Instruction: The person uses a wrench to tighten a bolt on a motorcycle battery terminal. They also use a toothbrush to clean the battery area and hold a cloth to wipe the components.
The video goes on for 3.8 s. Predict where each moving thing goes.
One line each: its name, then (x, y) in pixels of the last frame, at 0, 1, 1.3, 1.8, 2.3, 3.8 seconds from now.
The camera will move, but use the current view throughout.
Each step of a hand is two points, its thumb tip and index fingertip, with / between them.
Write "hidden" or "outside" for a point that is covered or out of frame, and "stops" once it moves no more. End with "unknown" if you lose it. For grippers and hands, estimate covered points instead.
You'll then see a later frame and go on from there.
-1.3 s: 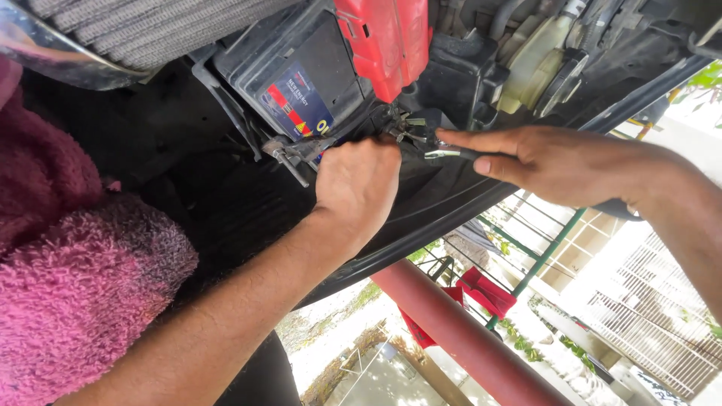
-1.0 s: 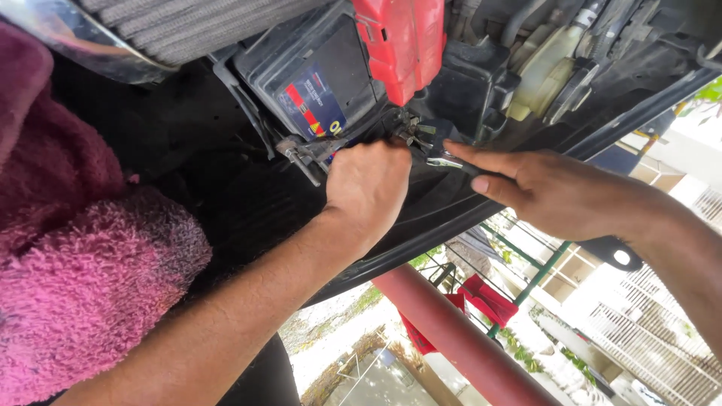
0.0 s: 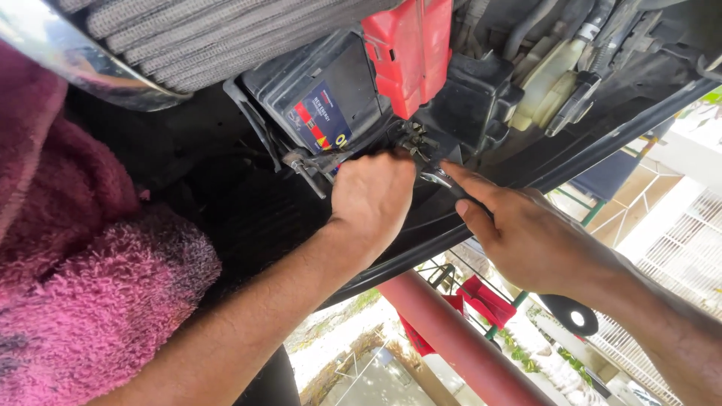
adjustable wrench with black handle: (474, 203) (461, 206) (466, 200) (472, 195) (469, 202) (472, 172)
right hand: (464, 205)/(444, 161) (462, 215)/(437, 167) (461, 206)/(435, 160) (461, 202)/(446, 147) (462, 208)/(441, 164) (478, 178)/(445, 150)

